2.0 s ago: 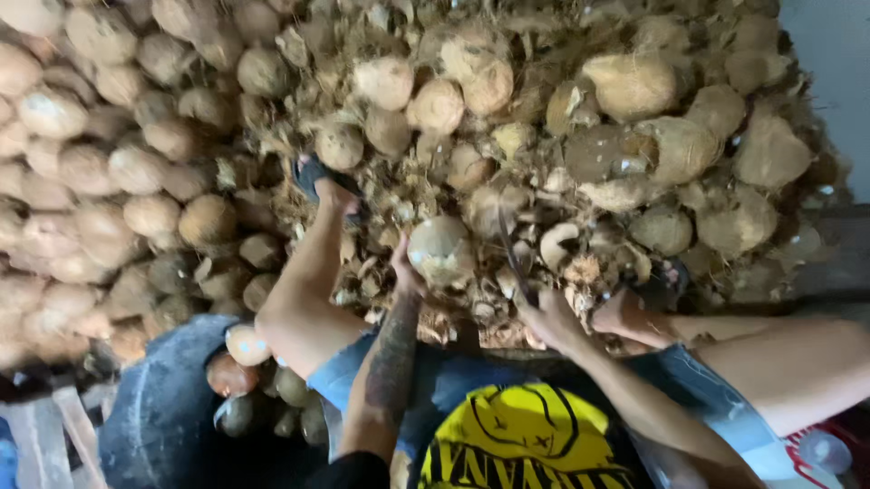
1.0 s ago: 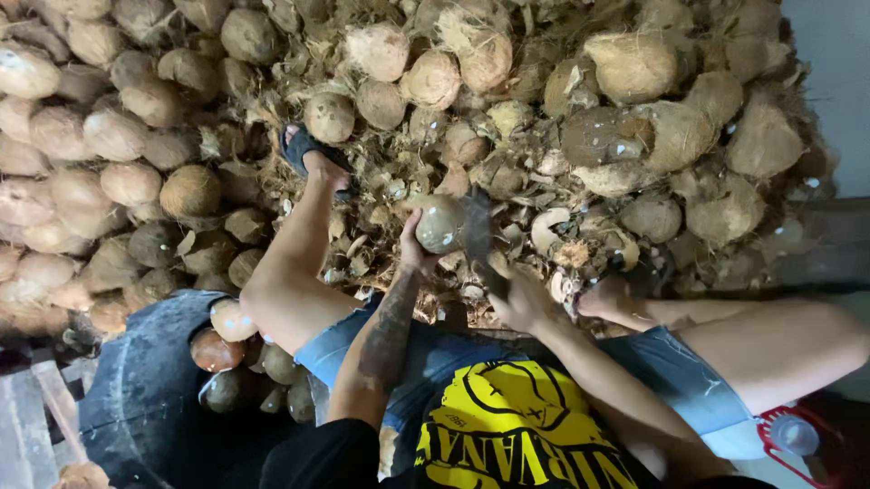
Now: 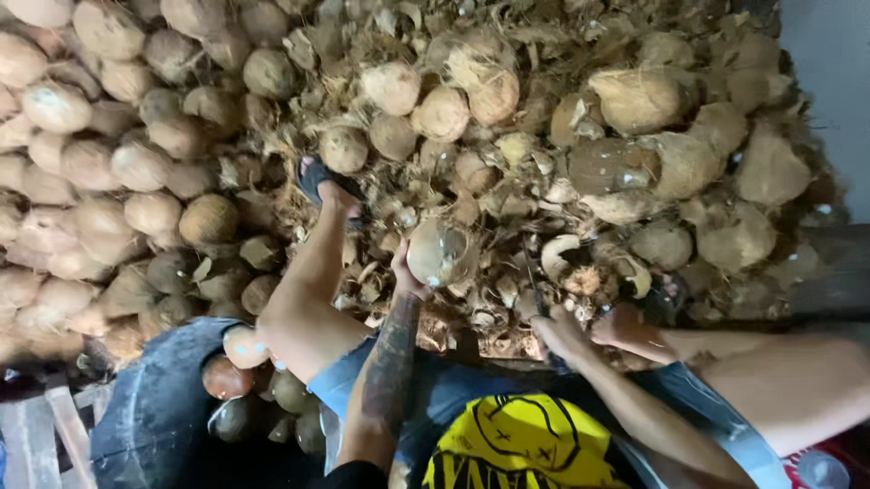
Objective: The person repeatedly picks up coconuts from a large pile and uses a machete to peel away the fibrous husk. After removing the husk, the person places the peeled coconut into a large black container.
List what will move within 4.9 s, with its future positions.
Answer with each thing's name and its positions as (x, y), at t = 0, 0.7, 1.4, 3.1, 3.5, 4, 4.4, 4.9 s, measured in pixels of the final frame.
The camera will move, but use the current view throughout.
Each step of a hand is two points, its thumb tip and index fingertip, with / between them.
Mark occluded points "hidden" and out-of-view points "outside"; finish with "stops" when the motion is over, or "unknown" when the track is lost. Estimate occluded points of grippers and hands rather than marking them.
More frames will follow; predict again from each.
curved machete: (537, 296) (538, 264) (603, 257) (502, 299) (541, 277) (514, 257) (518, 286) (518, 288)
left hand: (404, 233)/(432, 228) (416, 232)/(434, 229) (418, 235)/(434, 233) (430, 237)/(432, 224) (419, 236)/(432, 231) (412, 231)/(438, 228) (416, 237)/(435, 235) (435, 238)/(453, 237)
right hand: (529, 325)/(536, 336) (528, 324)/(532, 338) (525, 320)/(527, 327) (501, 335)/(507, 345) (514, 321)/(516, 333) (513, 328)/(523, 335) (518, 333)/(533, 351) (513, 326)/(525, 331)

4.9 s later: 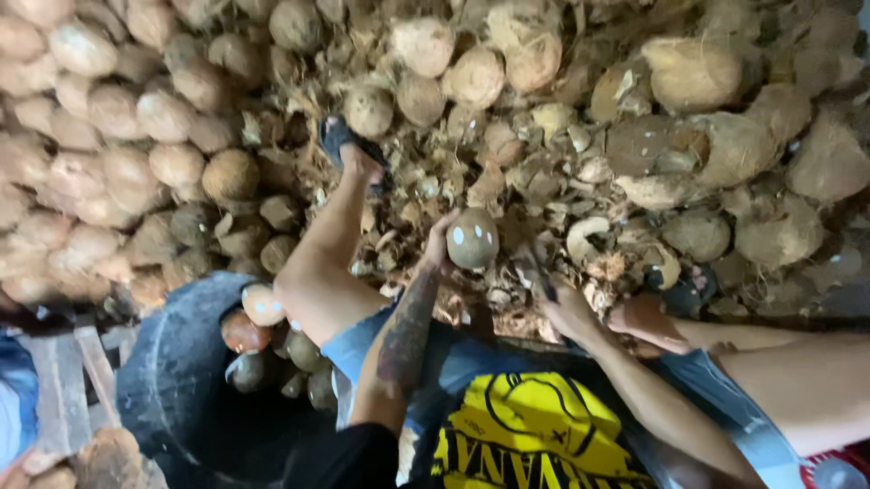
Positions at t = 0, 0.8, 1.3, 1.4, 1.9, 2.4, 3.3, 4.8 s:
smooth peeled coconut with white nicks: (472, 239) (474, 242) (470, 234) (467, 231) (472, 229) (466, 231) (468, 204) (258, 351)
curved machete: (540, 272) (532, 251) (558, 243) (556, 240) (554, 242) (532, 201) hidden hidden
left hand: (459, 214)/(477, 215) (454, 217)/(481, 214) (439, 207)/(469, 201) (438, 204)/(467, 200) (439, 210)/(467, 208) (441, 209)/(463, 212) (319, 248)/(388, 198) (222, 378)/(263, 351)
right hand: (531, 310)/(543, 315) (530, 321)/(541, 324) (545, 309)/(563, 314) (541, 310)/(556, 295) (539, 296)/(549, 311) (537, 250)/(555, 233) (493, 164)/(476, 168) (248, 340)/(271, 320)

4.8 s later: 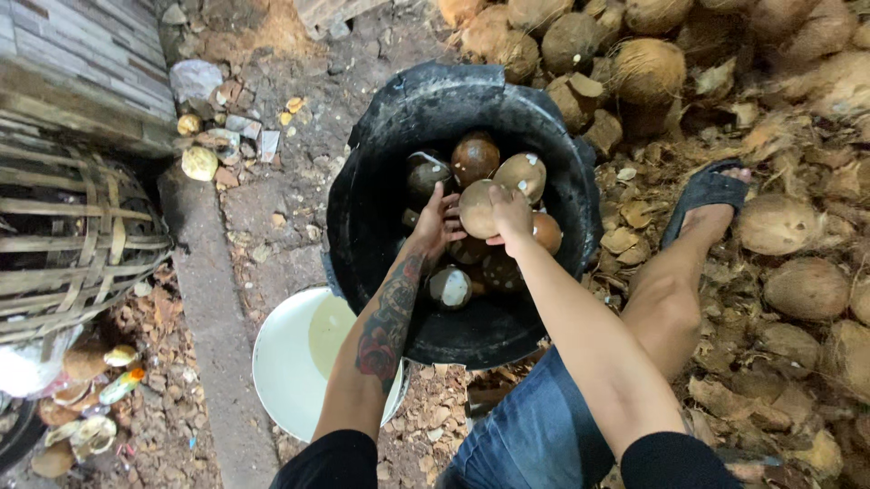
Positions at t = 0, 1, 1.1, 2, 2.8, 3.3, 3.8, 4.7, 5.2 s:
smooth peeled coconut with white nicks: (485, 208) (490, 286) stops
curved machete: hidden outside outside (703, 463) outside outside outside outside outside
brown fibrous coconut: (756, 468) (756, 468) (756, 468) (756, 468) (726, 469) (744, 478) (738, 469) (726, 445) (710, 445)
left hand: (444, 177)/(467, 194) outside outside (748, 363)/(738, 374) outside/(758, 456) outside/(761, 471) (785, 454)/(764, 440) (747, 405)/(722, 410) (725, 401)/(709, 416)
right hand: (489, 187)/(505, 194) outside outside outside outside outside outside outside outside

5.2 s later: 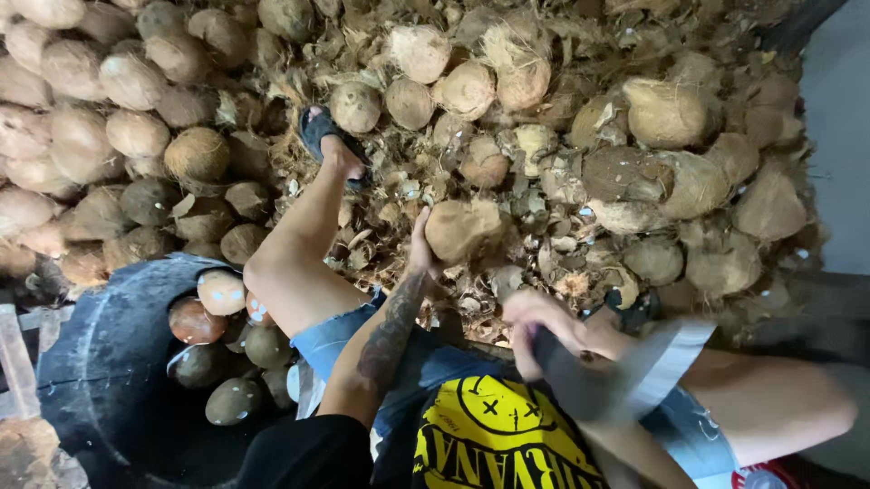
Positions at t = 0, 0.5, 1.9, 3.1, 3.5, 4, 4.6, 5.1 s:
curved machete: (625, 374) (515, 228) (540, 274) (540, 274) (540, 274) (540, 274) (540, 274) (531, 251)
brown fibrous coconut: (464, 231) (448, 219) (471, 277) (497, 242) (465, 228) (462, 230) (475, 236) (477, 227)
tuft of coconut husk: hidden hidden hidden hidden hidden (538, 193) (586, 33) hidden
left hand: (423, 211)/(453, 217) (405, 201)/(433, 203) (478, 230)/(488, 245) (470, 243)/(499, 209) (448, 201)/(472, 211) (440, 209)/(465, 221) (458, 218)/(454, 222) (456, 211)/(450, 216)
right hand: (518, 325)/(543, 321) (497, 273)/(514, 264) (498, 220)/(487, 272) (777, 167)/(757, 153) (524, 225)/(520, 190) (537, 192)/(545, 189) (604, 26)/(619, 26) (532, 282)/(535, 268)

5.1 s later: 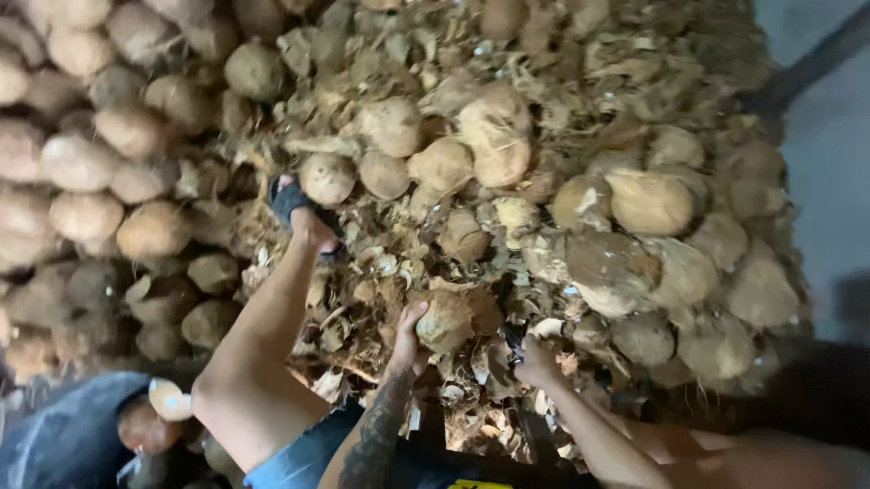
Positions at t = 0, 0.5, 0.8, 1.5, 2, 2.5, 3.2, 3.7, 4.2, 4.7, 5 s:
curved machete: (511, 337) (522, 358) (553, 336) (467, 398) (460, 389) (465, 380) (495, 422) (470, 384) (483, 382) outside (500, 391)
brown fibrous coconut: (453, 318) (423, 350) (420, 343) (421, 337) (427, 339) (422, 328) (423, 342) (422, 343) (424, 335) (426, 333) (416, 330)
left hand: (429, 305)/(424, 302) (377, 303)/(409, 288) (385, 302)/(418, 295) (408, 308)/(426, 305) (413, 308)/(433, 308) (407, 307)/(429, 308) (403, 318)/(426, 313) (406, 320)/(427, 315) (395, 312)/(420, 306) (396, 309)/(417, 302) (381, 314)/(408, 300)
right hand: (513, 370)/(516, 351) (512, 359)/(516, 365) (523, 387)/(528, 397) (473, 462)/(493, 487) (462, 439)/(491, 464) (474, 437)/(486, 449) (474, 441)/(486, 466) (479, 434)/(491, 443) (479, 444)/(485, 419) (487, 446)/(496, 443) (486, 436)/(498, 455)

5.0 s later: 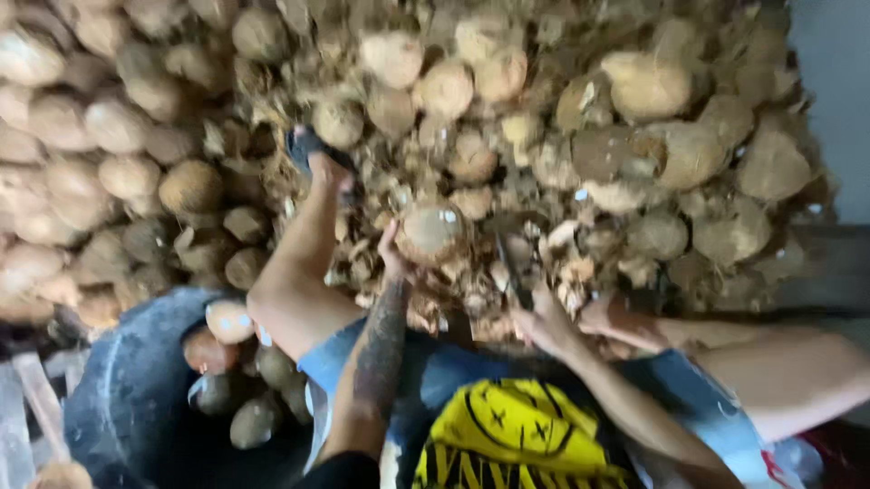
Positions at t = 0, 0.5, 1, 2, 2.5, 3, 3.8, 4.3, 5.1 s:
curved machete: (514, 274) (525, 306) (507, 303) (638, 356) (576, 258) (516, 222) (511, 271) (517, 226) (582, 342)
left hand: (398, 220)/(422, 211) (404, 223)/(420, 216) (428, 224)/(429, 214) (425, 222)/(417, 219) (410, 216)/(432, 215) (395, 218)/(421, 212) (411, 216)/(444, 212) (404, 216)/(434, 216) (422, 214)/(446, 219)
right hand: (505, 320)/(518, 336) (512, 327)/(514, 347) (500, 328)/(510, 339) (513, 318)/(515, 323) (511, 310)/(522, 310) (509, 302)/(517, 308) (495, 360)/(504, 375) (511, 306)/(529, 328) (513, 316)/(523, 316)

